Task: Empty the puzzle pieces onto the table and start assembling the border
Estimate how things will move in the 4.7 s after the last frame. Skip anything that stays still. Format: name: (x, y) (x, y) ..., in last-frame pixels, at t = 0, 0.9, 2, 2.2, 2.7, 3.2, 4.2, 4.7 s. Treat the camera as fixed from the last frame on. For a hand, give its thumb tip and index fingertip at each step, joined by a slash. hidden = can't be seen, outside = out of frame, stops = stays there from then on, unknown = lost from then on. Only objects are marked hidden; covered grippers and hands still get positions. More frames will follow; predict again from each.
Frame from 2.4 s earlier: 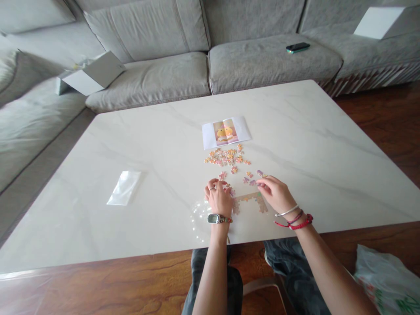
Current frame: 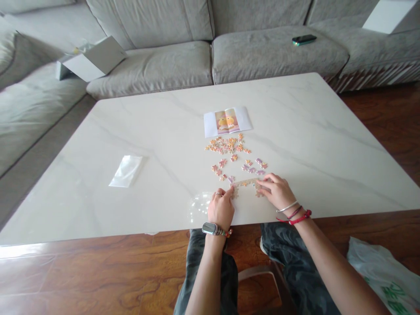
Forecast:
small greenish-yellow puzzle piece: hidden hidden (265, 187) (266, 190) (267, 191) (268, 188) (271, 163) (271, 163)
left hand: (229, 197)/(234, 188) (231, 192)/(233, 189) (231, 191)/(233, 186) (234, 194)/(237, 191) (225, 195)/(227, 192) (213, 193)/(215, 190) (213, 177)/(213, 173) (209, 175)/(209, 171)
right hand: (259, 189)/(257, 184) (266, 183)/(261, 177) (265, 189)/(265, 191) (266, 191)/(265, 193) (271, 191)/(270, 192) (272, 187)/(268, 187) (277, 161)/(275, 162) (278, 161)/(277, 162)

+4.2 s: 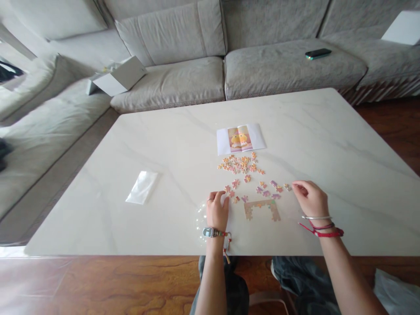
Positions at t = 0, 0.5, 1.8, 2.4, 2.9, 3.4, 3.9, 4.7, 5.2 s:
pink-orange puzzle piece: (279, 189) (279, 189) (280, 188) (285, 206) (282, 225) (279, 222) stops
left hand: (226, 198)/(226, 194) (223, 196)/(222, 191) (221, 195)/(220, 191) (230, 201)/(230, 196) (243, 219)/(244, 213) (270, 229)/(274, 223) (275, 233)/(280, 224) (272, 237)/(281, 222) (273, 237)/(282, 222)
right hand: (295, 187)/(293, 186) (297, 188)/(295, 187) (281, 189)/(280, 187) (284, 204)/(283, 204) (284, 225)/(283, 224) (282, 220)/(280, 223) (282, 218)/(282, 220) (283, 216)/(277, 209) (284, 217)/(280, 217)

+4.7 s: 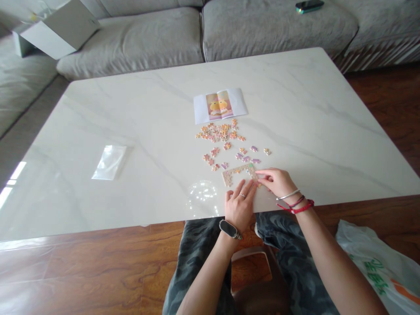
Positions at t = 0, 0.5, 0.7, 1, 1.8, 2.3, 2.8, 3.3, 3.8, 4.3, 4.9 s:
pink-orange puzzle piece: (258, 183) (259, 183) (258, 183) (259, 183) (258, 183) (257, 184) (255, 184) (255, 189) stops
left hand: (249, 199)/(258, 185) (250, 199)/(259, 185) (250, 199)/(258, 184) (251, 198)/(259, 184) (251, 198)/(259, 185) (249, 196)/(256, 184) (236, 188)/(242, 179) (227, 185)/(231, 177) stops
right hand: (260, 179)/(255, 174) (261, 179)/(257, 181) (261, 179)/(259, 182) (260, 179)/(260, 181) (259, 181)/(261, 181) (263, 178)/(261, 173) (256, 181)/(252, 169) (255, 182)/(250, 173) (253, 175)/(248, 171) (252, 174)/(249, 171) (252, 180)/(248, 171)

